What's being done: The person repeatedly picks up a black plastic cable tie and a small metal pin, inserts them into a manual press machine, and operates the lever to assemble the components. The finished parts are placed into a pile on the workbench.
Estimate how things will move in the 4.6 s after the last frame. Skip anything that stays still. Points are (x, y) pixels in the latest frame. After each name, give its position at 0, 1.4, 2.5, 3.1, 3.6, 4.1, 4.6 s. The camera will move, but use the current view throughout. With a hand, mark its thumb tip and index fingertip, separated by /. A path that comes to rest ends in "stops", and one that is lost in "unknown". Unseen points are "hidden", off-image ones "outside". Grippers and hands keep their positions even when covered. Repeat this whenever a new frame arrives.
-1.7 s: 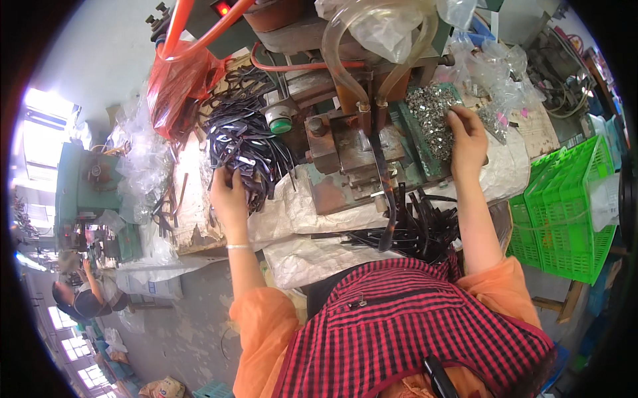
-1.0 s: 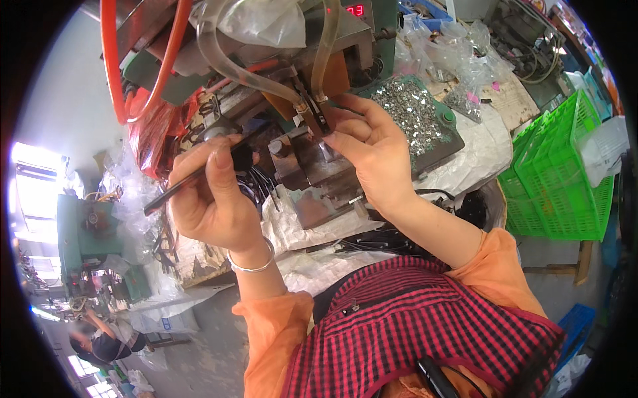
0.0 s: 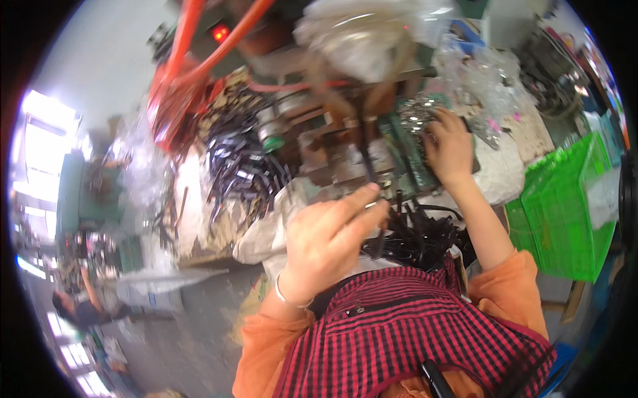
black plastic strip: hidden (248, 193) (377, 196) (376, 193) (376, 193) (376, 193) hidden
left hand: (372, 222)/(389, 208) (241, 179)/(255, 179) (385, 197)/(386, 195) (232, 209)/(230, 206) (209, 208)/(207, 209) (239, 200)/(240, 194) (240, 149)/(240, 142)
right hand: (429, 135)/(431, 128) (398, 122)/(394, 112) (431, 137)/(436, 133) (437, 117)/(439, 115) (460, 141)/(459, 133) (375, 141)/(378, 124) (379, 163)/(383, 121)

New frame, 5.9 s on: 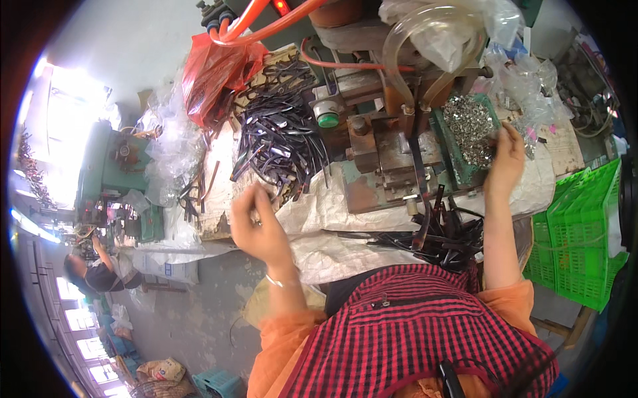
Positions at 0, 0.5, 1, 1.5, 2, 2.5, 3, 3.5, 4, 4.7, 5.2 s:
black plastic strip: hidden hidden (287, 166) (393, 192) (416, 184) (418, 184) (418, 184) (418, 184) hidden hidden hidden
black plastic strip: hidden hidden hidden hidden hidden hidden hidden hidden (264, 173) (425, 182) (422, 180)
left hand: (266, 188)/(265, 184) (267, 145)/(268, 136) (292, 159)/(296, 156) (402, 202)/(399, 195) (423, 200)/(428, 193) (245, 209)/(236, 201) (269, 154)/(276, 147) (280, 163)/(283, 155) (293, 168)/(226, 160) (431, 242)/(449, 209) (422, 238)/(431, 215)
right hand: (504, 131)/(499, 125) (499, 161)/(500, 155) (417, 136)/(422, 119) (421, 146)/(425, 108) (459, 128)/(463, 121) (480, 133)/(486, 126) (499, 137)/(499, 130) (424, 129)/(430, 104) (418, 153)/(431, 100) (482, 129)/(485, 126) (492, 129)/(492, 123)

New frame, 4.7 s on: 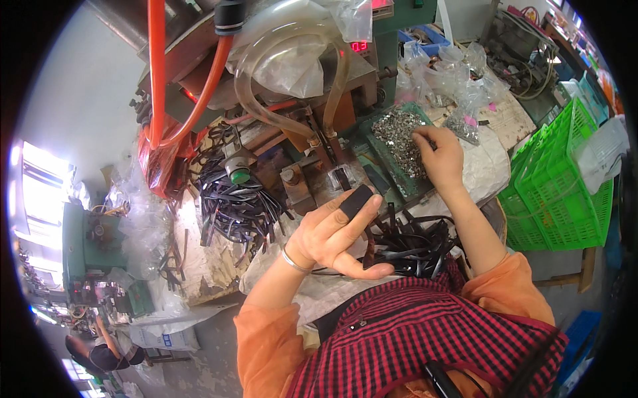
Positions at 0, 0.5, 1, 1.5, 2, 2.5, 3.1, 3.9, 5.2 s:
black plastic strip: hidden hidden hidden (237, 231) (260, 229) (358, 210) (359, 213) (359, 213) hidden
black plastic strip: hidden hidden hidden hidden hidden hidden hidden (218, 197) (354, 206)
left hand: (387, 260)/(387, 228) (379, 258)/(377, 237) (233, 203)/(235, 201) (238, 238)/(236, 237) (269, 222)/(257, 217) (371, 219)/(370, 216) (261, 272)/(258, 266) (211, 200)/(210, 192) (364, 225)/(361, 217)
right hand: (419, 138)/(420, 134) (429, 134)/(428, 129) (407, 142)/(406, 136) (426, 167)/(425, 158) (346, 165)/(350, 139) (414, 153)/(415, 140) (445, 136)/(443, 133) (411, 163)/(410, 153) (396, 150)/(403, 136)

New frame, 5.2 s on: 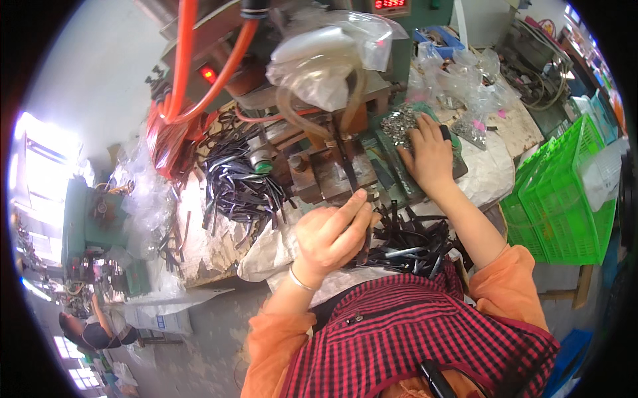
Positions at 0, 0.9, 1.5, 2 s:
black plastic strip: hidden hidden (239, 206) (356, 207)
left hand: (367, 218)/(366, 209) (252, 185)/(254, 177) (246, 197)/(248, 195) (361, 210)/(357, 207)
right hand: (404, 149)/(413, 136) (445, 143)/(444, 136) (361, 156)/(362, 133) (386, 160)/(382, 134)

